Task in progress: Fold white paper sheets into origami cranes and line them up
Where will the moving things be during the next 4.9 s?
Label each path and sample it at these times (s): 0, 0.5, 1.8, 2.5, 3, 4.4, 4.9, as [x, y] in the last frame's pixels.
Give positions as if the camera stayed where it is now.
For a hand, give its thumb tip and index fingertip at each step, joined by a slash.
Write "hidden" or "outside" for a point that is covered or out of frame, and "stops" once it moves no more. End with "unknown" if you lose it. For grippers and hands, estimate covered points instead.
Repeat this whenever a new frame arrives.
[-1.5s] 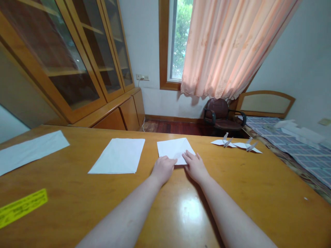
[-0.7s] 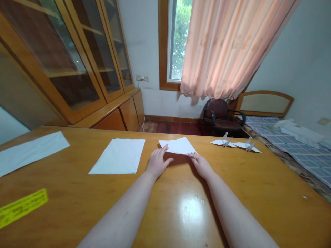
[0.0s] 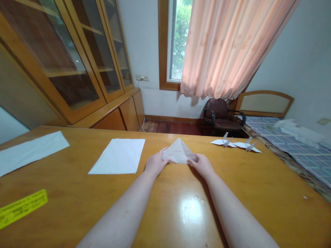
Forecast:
left hand: [169, 159]/[166, 148] [166, 159]/[157, 146] [178, 172]/[176, 159] [162, 161]/[153, 154] [164, 161]/[162, 150] [166, 165]/[171, 160] [162, 159]/[155, 152]
right hand: [189, 160]/[190, 157] [190, 160]/[193, 156] [178, 169]/[180, 157] [187, 163]/[195, 154] [189, 162]/[191, 153] [190, 168]/[183, 159] [185, 172]/[180, 161]

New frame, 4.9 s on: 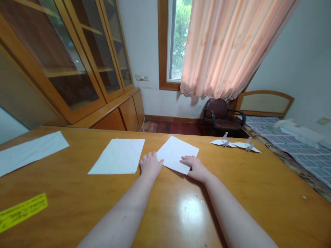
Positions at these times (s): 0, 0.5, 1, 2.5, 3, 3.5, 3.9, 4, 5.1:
white square origami paper: [177, 154] [178, 155] [179, 154] [183, 158] [184, 157] [183, 156] [183, 159] stops
left hand: [162, 159]/[155, 153] [165, 156]/[160, 146] [169, 166]/[173, 155] [189, 201]/[185, 175] [179, 174]/[179, 167] [181, 176]/[177, 158] [173, 164]/[171, 155] [172, 163]/[170, 155] [168, 165]/[175, 156]
right hand: [185, 173]/[180, 162] [180, 171]/[178, 162] [179, 174]/[178, 161] [183, 162]/[178, 166] [181, 164]/[178, 162] [180, 167]/[175, 159] [179, 174]/[174, 164] [179, 174]/[174, 164] [178, 177]/[174, 162]

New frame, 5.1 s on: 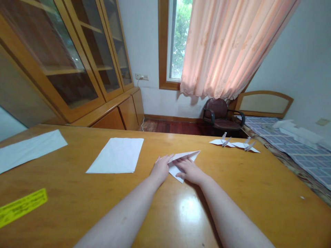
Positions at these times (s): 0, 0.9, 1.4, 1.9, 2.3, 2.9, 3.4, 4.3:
left hand: [167, 164]/[174, 155] [172, 171]/[175, 155] [179, 176]/[177, 160] [173, 169]/[178, 160] [174, 170]/[174, 158] [177, 173]/[174, 158] [179, 177]/[173, 153] [166, 167]/[171, 154]
right hand: [177, 177]/[173, 162] [179, 173]/[176, 164] [187, 161]/[180, 158] [184, 161]/[181, 161] [185, 160]/[183, 165] [177, 170]/[174, 162] [179, 170]/[171, 167] [183, 174]/[179, 168]

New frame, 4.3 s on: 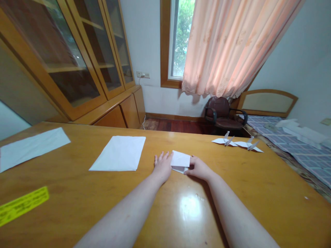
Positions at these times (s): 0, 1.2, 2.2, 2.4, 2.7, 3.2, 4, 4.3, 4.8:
white square origami paper: [180, 161] [178, 162] [176, 165] [175, 163] [176, 160] [177, 161] [179, 164] [179, 165] [179, 169]
left hand: [168, 166]/[173, 153] [175, 164]/[174, 159] [173, 162]/[173, 152] [172, 160]/[169, 151] [171, 158]/[169, 156] [173, 159]/[172, 155] [180, 166]/[181, 160] [178, 169]/[180, 158] [178, 168]/[178, 157]
right hand: [185, 173]/[181, 167] [179, 172]/[179, 156] [177, 172]/[176, 158] [177, 172]/[176, 158] [180, 167]/[179, 156] [180, 167]/[179, 158] [186, 157]/[182, 158] [183, 162]/[181, 156] [181, 166]/[178, 157]

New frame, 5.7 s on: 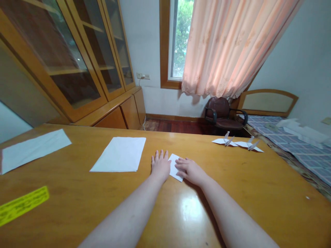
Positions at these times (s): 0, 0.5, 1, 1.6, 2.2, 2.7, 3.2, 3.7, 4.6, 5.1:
white square origami paper: [175, 167] [180, 160] [180, 161] [180, 163] [179, 163] [181, 161] [182, 161] [182, 162] stops
left hand: [170, 160]/[167, 152] [169, 157]/[171, 151] [174, 161]/[174, 156] [173, 158]/[177, 154] [176, 164]/[177, 158] [183, 173]/[182, 160] [183, 175]/[182, 160] [183, 174]/[183, 163] [184, 175]/[184, 160] [180, 166]/[177, 155]
right hand: [179, 173]/[174, 166] [186, 164]/[184, 156] [186, 164]/[183, 157] [183, 167]/[179, 161] [182, 168]/[179, 161] [187, 161]/[187, 154] [190, 159]/[191, 150] [186, 160]/[184, 159] [185, 164]/[184, 155] [182, 169]/[180, 157]

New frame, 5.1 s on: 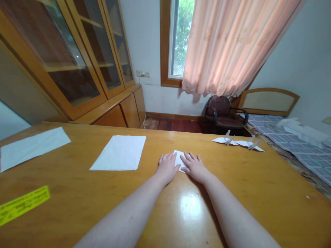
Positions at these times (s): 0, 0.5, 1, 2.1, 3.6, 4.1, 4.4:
white square origami paper: [179, 161] [177, 168] [177, 168] [180, 158] stops
left hand: [180, 165]/[177, 154] [174, 161]/[174, 153] [173, 162]/[174, 154] [178, 158]/[177, 152] [170, 159]/[171, 149] [173, 161]/[177, 161] [182, 171]/[180, 159]
right hand: [182, 168]/[180, 156] [180, 171]/[176, 164] [179, 171]/[175, 170] [184, 163]/[177, 162] [186, 161]/[189, 164] [186, 162]/[184, 163] [183, 171]/[182, 163]

